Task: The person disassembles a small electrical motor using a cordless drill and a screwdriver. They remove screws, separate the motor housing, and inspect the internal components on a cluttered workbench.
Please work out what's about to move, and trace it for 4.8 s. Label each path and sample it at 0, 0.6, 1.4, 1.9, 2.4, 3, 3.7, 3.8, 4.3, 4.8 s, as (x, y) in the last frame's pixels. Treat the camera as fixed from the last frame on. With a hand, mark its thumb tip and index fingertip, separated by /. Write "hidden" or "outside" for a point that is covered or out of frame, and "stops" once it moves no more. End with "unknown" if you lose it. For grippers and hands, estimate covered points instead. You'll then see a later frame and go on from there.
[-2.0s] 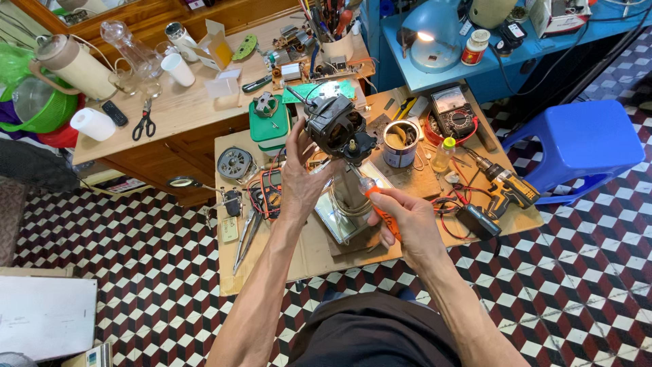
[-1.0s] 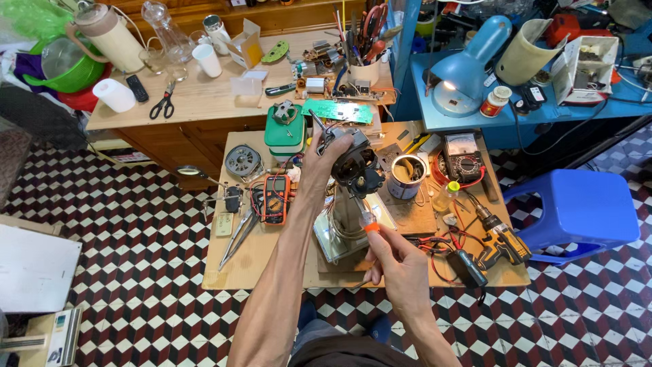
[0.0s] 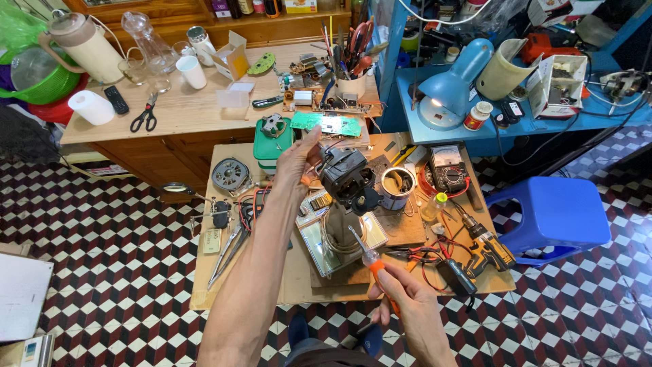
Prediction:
electric fan motor on its stand and base: (346, 181) (350, 181) (349, 181) (349, 181) (345, 183) (339, 182) (330, 188) (326, 187) (329, 183) (332, 180)
orange-handled screwdriver: (375, 265) (379, 274) (381, 277) (385, 279) (408, 268) (411, 244) (391, 230) stops
thin metal rod tool: (367, 325) (358, 329) (361, 332) (361, 331) (378, 316) hidden hidden hidden hidden hidden
left hand: (315, 133)/(311, 142) (315, 135)/(326, 132) (324, 131)/(323, 138) (319, 132)/(321, 139) (307, 140)/(320, 133) (299, 140)/(309, 138) (307, 136)/(308, 145) (304, 137)/(303, 143) (303, 134)/(311, 135) (312, 132)/(315, 137)
right hand: (386, 274)/(372, 267) (387, 281)/(376, 273) (389, 284)/(380, 278) (392, 286)/(384, 277) (415, 275)/(407, 265) (421, 252)/(408, 243) (399, 244)/(394, 229) stops

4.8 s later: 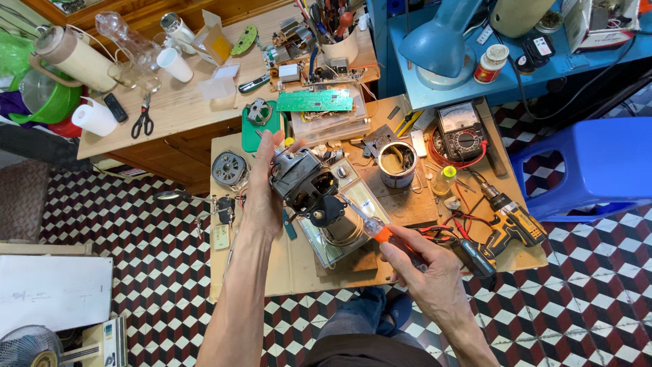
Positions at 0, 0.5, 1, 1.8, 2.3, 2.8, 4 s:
thin metal rod tool: hidden hidden hidden hidden (386, 294) (387, 299) (448, 271)
left hand: (264, 141)/(283, 136) (302, 168)/(260, 137) (305, 167)/(266, 131) (304, 167)/(277, 133) (302, 170)/(300, 153) (303, 170)/(301, 150) (306, 176)/(302, 155)
right hand: (387, 251)/(384, 229) (386, 248)/(384, 226) (382, 249)/(380, 226) (381, 248)/(386, 219) (391, 235)/(380, 232) (394, 236)/(381, 230) (396, 222)/(382, 242)

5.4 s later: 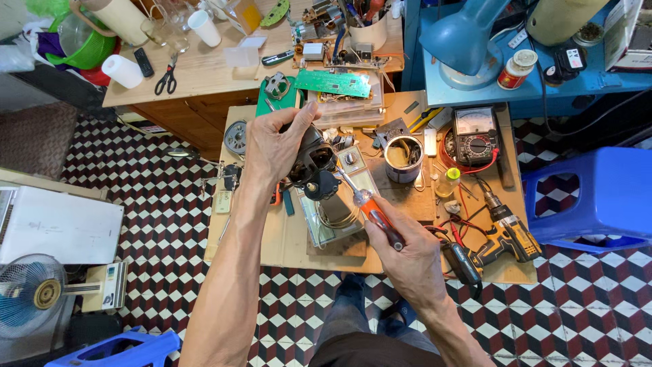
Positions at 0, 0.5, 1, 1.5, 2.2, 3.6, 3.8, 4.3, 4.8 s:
left hand: (313, 106)/(313, 115) (308, 106)/(311, 122) (306, 107)/(310, 123) (306, 107)/(311, 123) (318, 113)/(313, 127) (312, 115)/(317, 126) (312, 115)/(318, 125) (311, 116)/(316, 126) (314, 122)/(314, 128)
right hand: (369, 227)/(376, 196) (366, 230)/(371, 199) (366, 230)/(370, 199) (366, 232)/(370, 200) (365, 232)/(372, 195) (366, 228)/(367, 208) (366, 229)/(368, 209) (360, 231)/(371, 196) (368, 225)/(360, 211)

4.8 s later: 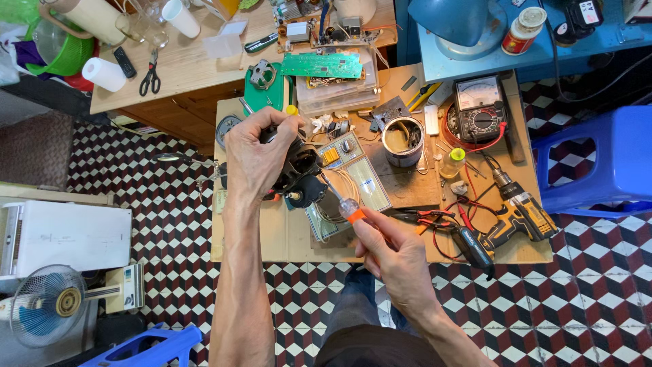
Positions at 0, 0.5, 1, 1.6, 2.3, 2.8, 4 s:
electric fan motor on its stand and base: (297, 166) (294, 169) (296, 170) (301, 150) (316, 157) (302, 155) (299, 140)
orange-handled screwdriver: (354, 214) (354, 220) (355, 221) (399, 181) hidden hidden hidden
left hand: (293, 119)/(295, 125) (293, 123)/(296, 127) (294, 123)/(300, 125) (235, 116)/(248, 112) (263, 97)/(274, 101) (244, 96)/(269, 90) (252, 94)/(265, 99)
right hand: (361, 227)/(353, 210) (367, 226)/(350, 214) (369, 226)/(348, 221) (399, 197)/(401, 172) (375, 262)/(384, 254) (332, 257)/(346, 249) (243, 151)/(302, 131)

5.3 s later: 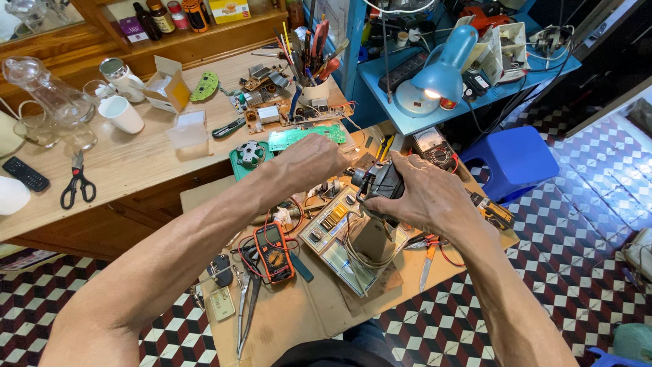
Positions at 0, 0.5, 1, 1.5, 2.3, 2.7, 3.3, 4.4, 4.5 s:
electric fan motor on its stand and base: (381, 190) (384, 186) (389, 189) (394, 189) (391, 195) stops
left hand: (331, 163)/(326, 165) (337, 178)/(322, 159) (345, 164)/(342, 169) (343, 166)/(345, 168) (343, 164)/(347, 163) (345, 167)/(348, 168) (345, 168)/(348, 170) (333, 168)/(327, 144) (335, 176)/(343, 147)
right hand: (369, 207)/(401, 157) (367, 205)/(397, 149) (371, 205)/(404, 151) (372, 205)/(405, 150) (431, 216)/(433, 203) (427, 211)/(428, 201) (430, 207)/(434, 192) (386, 207)/(406, 165) (385, 206)/(406, 166)

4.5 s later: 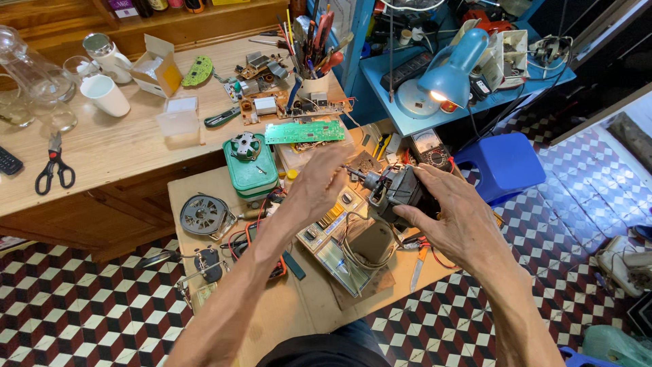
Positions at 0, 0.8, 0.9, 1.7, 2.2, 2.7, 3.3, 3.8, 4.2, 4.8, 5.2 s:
left hand: (346, 176)/(356, 147) (343, 167)/(337, 169) (346, 167)/(341, 166) (345, 163)/(348, 162) (344, 170)/(346, 163) (343, 169)/(360, 158) (339, 171)/(336, 175) (343, 174)/(345, 171) (350, 166)/(347, 165) (337, 168)/(337, 170) (344, 168)/(349, 167)
right hand: (399, 212)/(420, 171) (398, 211)/(418, 168) (397, 212)/(416, 168) (397, 212)/(416, 168) (396, 211)/(414, 168) (495, 210)/(484, 200) (435, 246)/(440, 221) (427, 252)/(429, 233) (421, 254)/(422, 235) (409, 261)/(409, 242) (391, 259)/(398, 234)

